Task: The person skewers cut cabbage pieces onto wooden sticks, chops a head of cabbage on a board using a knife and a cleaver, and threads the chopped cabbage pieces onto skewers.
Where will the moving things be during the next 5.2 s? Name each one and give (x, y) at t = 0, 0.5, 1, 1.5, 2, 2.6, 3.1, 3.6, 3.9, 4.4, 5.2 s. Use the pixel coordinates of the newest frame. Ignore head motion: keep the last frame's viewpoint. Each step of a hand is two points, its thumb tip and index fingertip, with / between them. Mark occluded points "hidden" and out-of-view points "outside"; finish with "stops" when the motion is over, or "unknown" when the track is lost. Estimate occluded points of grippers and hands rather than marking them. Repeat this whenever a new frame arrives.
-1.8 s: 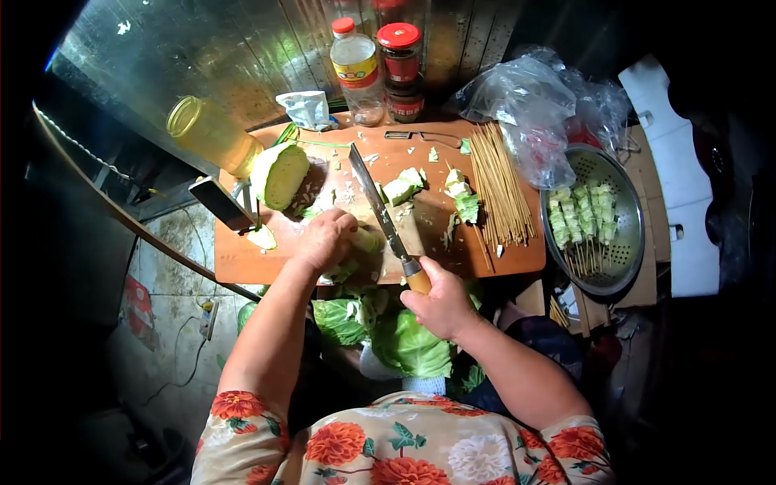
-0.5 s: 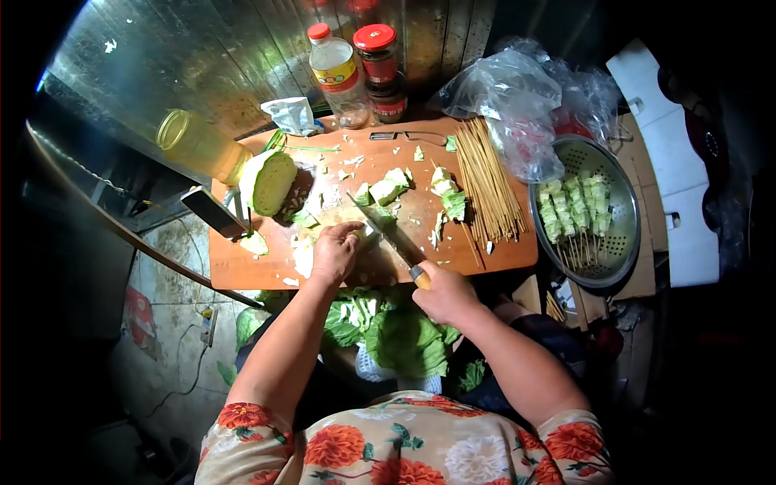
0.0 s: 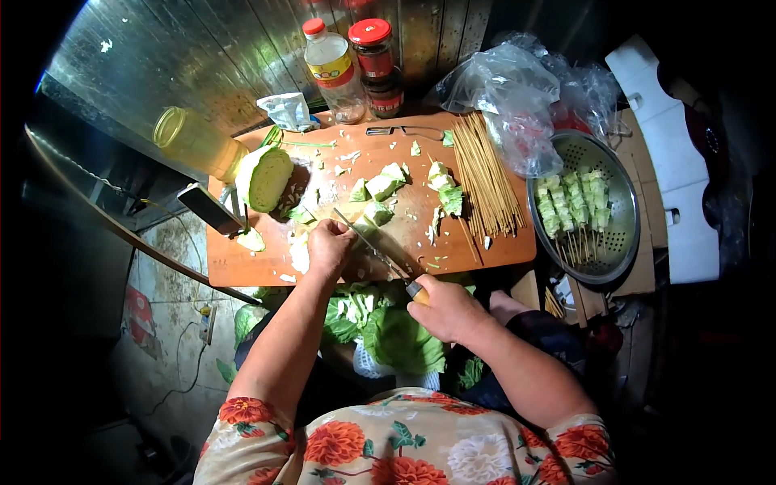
cleaver with wooden handle: (383, 256) (372, 246) (376, 223) (363, 225) (350, 248) (344, 260) (342, 255) (341, 257) (347, 266) (343, 280) (334, 273)
short cabbage strip: (361, 227) (361, 224) (357, 195) (345, 211) stops
cabbage wedge: (313, 261) (313, 261) (313, 261) (313, 261) (309, 267) (315, 267) (316, 267) (326, 278) stops
left hand: (352, 233)/(344, 235) (348, 234)/(343, 232) (344, 210)/(338, 207) (291, 233)/(303, 211) (304, 262)/(309, 242) (316, 266)/(305, 246) (316, 268)/(309, 251) (329, 275)/(325, 283) (334, 274)/(324, 272) stops
right hand: (414, 305)/(421, 290) (402, 289)/(408, 279) (397, 266)/(409, 260) (390, 285)/(398, 266) (384, 303)/(390, 280) (380, 310)/(386, 289) (380, 310)/(388, 286) (380, 312)/(387, 289) (380, 321)/(389, 299) (373, 336)/(384, 314) (369, 318)/(377, 304)

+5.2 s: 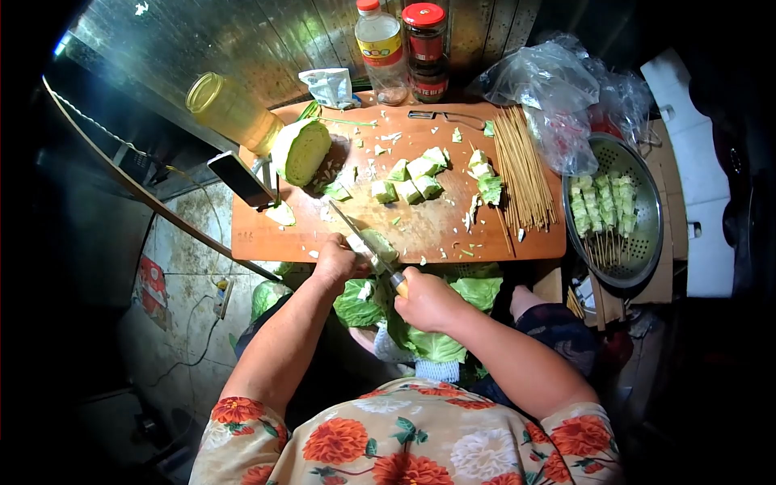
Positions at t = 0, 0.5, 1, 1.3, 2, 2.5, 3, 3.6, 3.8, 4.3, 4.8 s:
cleaver with wooden handle: (370, 251) (366, 241) (395, 252) (395, 254) (385, 247) (384, 243) (379, 238) (380, 224) (376, 228) (374, 236) (367, 232)
cabbage wedge: (370, 249) (344, 237) (344, 222) (353, 224) (361, 219) (364, 218) (363, 216) (359, 215) stops
left hand: (368, 254)/(356, 245) (342, 240)/(342, 225) (338, 227)/(343, 215) (345, 228)/(351, 214) (355, 212)/(356, 209) (355, 210)/(354, 215) (353, 218)/(351, 220) (346, 216)/(345, 217) stops
right hand: (402, 299)/(411, 287) (395, 294)/(404, 279) (427, 304)/(437, 293) (436, 308)/(445, 296) (420, 301)/(430, 285) (419, 294)/(429, 282) (411, 280)/(419, 268) (411, 272)/(420, 262) (410, 277)/(419, 265) (414, 285)/(421, 276) (401, 270)/(410, 259)

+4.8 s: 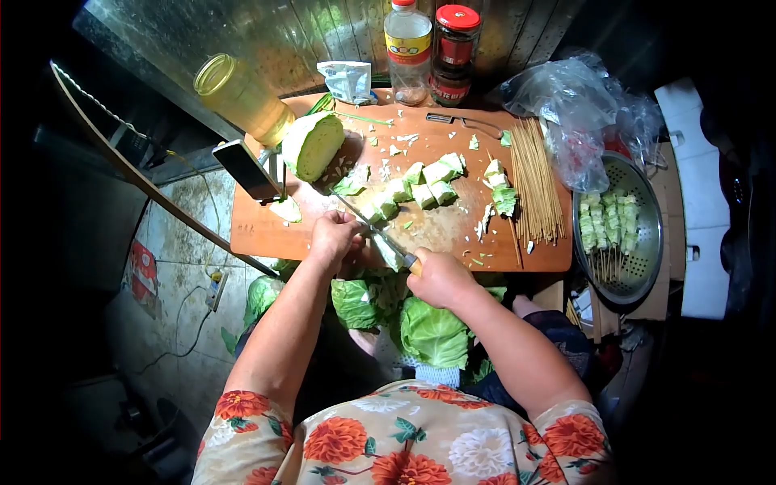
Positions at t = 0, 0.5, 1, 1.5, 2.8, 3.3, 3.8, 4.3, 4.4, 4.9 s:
cleaver with wooden handle: (380, 235) (382, 233) (392, 250) (408, 240) (413, 268) (419, 271) (446, 259) stops
pale cabbage chunk: (388, 251) (388, 252) (391, 255) (393, 253) (400, 247) (400, 245) (407, 245) stops
left hand: (358, 222)/(353, 221) (378, 245)/(368, 249) (379, 248)/(374, 245) (379, 259)/(375, 244) (395, 254)/(387, 254) (393, 264)/(379, 256) (412, 247)/(399, 234) (417, 248)/(401, 235) (418, 247)/(401, 235) (414, 255)/(400, 243)
right hand: (413, 277)/(422, 265) (417, 284)/(420, 265) (428, 302)/(434, 284) (442, 302)/(446, 282) (452, 316)/(458, 305) (457, 322)/(463, 310) (478, 311)/(483, 302) (487, 311)/(489, 304) (481, 310)/(483, 302) (485, 308)/(489, 297)

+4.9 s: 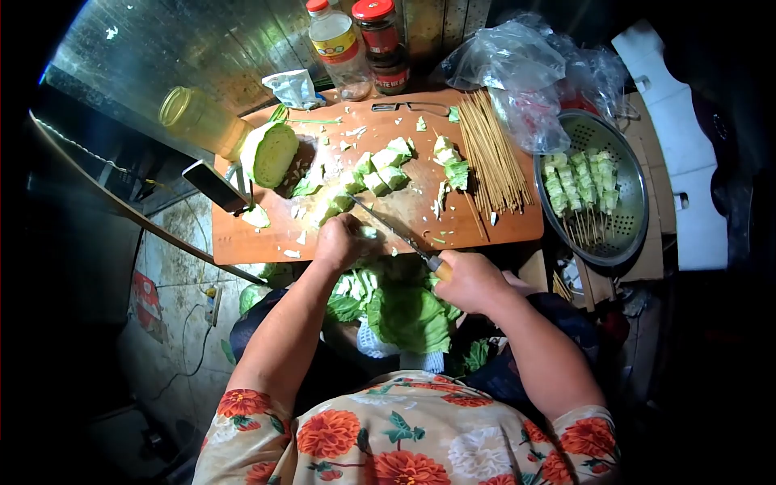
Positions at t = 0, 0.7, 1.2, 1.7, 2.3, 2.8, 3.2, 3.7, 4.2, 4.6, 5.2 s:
cleaver with wooden handle: (398, 235) (395, 313) stops
pale cabbage chunk: (366, 234) (337, 204) (374, 186) (368, 195) (348, 195) (366, 204) (376, 214) (377, 214) (362, 208) (338, 191) (322, 202)
small cabbage scrap: hidden hidden hidden hidden (363, 261) (370, 227) (377, 229) (379, 220) (365, 212) (343, 195) (327, 204)
left hand: (372, 242)/(358, 232) (347, 213)/(329, 202) (379, 195)/(371, 183) (371, 200)/(372, 190) (351, 207)/(347, 194) (361, 218)/(363, 200) (365, 227)/(376, 204) (381, 234)/(377, 206) (364, 217)/(366, 197) (329, 197)/(341, 194) (320, 202)/(329, 204)
right hand: (443, 285)/(448, 273) (436, 329)/(437, 321) (414, 275)/(415, 272) (379, 266)/(390, 273) (374, 267)/(371, 246) (381, 231)/(377, 210) (390, 227)/(392, 206) (392, 225)/(386, 208) (380, 220)/(369, 199) (359, 279)/(363, 272) (364, 286)/(369, 279)

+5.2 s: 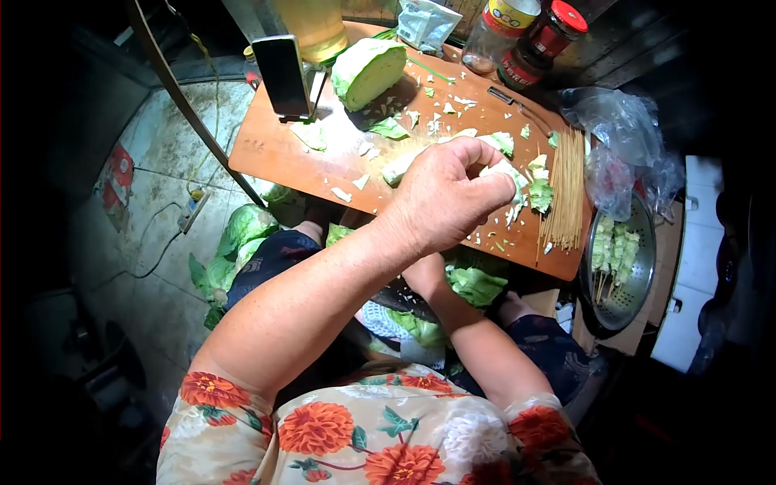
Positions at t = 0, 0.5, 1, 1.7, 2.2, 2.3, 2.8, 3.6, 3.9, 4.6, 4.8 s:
pale cabbage chunk: (503, 178) (506, 159) (518, 195) (525, 201) (527, 202) (530, 200) (521, 199) (549, 210) (548, 213) (538, 195) (538, 198)
torn cabbage leaf: hidden (496, 251) (528, 231) (538, 228) (540, 230) (541, 228) (532, 214) (555, 224) (552, 227) (534, 248) (533, 248)
left hand: (511, 180)/(502, 183) (499, 166)/(505, 156) (516, 201)/(515, 190) (526, 212)/(518, 192) (525, 222)/(518, 189) (526, 225)/(517, 186) (524, 234)/(517, 184) (537, 246)/(552, 188) (546, 248)/(552, 191) (541, 211)/(530, 185) (541, 216)/(531, 188)
right hand: (395, 258)/(402, 252) (502, 266)/(492, 241) (541, 244)/(528, 211) (545, 241)/(543, 202) (548, 241)/(543, 205) (548, 240)/(542, 205) (542, 237)/(533, 215) (576, 251)/(585, 216) (570, 247)/(571, 219) (566, 240)/(558, 216) (561, 239)/(552, 218)

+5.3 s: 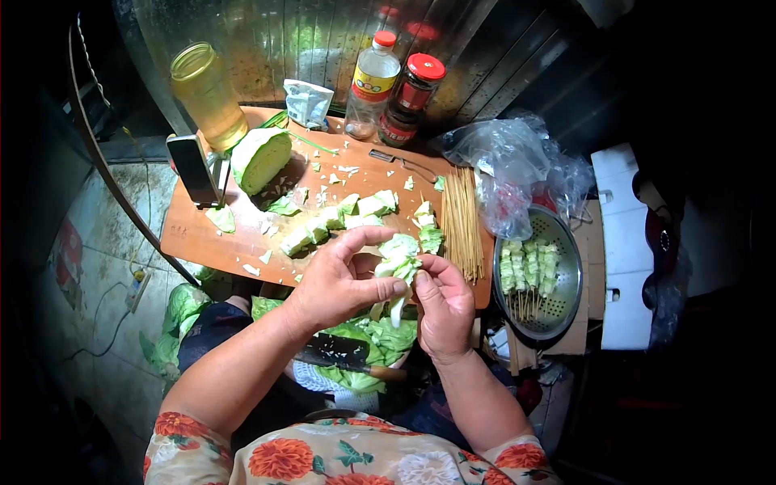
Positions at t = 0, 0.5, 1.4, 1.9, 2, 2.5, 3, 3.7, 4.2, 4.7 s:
pale cabbage chunk: (396, 250) (393, 253) (388, 262) (383, 254) (382, 254) (377, 251) (366, 235) (383, 253) (387, 262) (387, 268)
torn cabbage leaf: (395, 284) (393, 290) (384, 297) (376, 278) (375, 279) (377, 286) (370, 269) (384, 285) (385, 286) (391, 278)
left hand: (400, 284)/(396, 239) (388, 277)/(389, 242) (391, 284)/(384, 254) (371, 253)/(363, 240) (372, 255)/(363, 241) (381, 268)/(364, 242) (363, 249)/(350, 227) (383, 254)/(376, 245) (386, 269)/(380, 250) (400, 293)/(385, 256)
right hand: (420, 274)/(416, 260) (413, 281)/(419, 268) (403, 280)/(411, 268) (377, 302)/(387, 272) (381, 300)/(387, 274) (389, 290)/(398, 283) (419, 271)/(418, 271) (402, 286)/(413, 271) stops

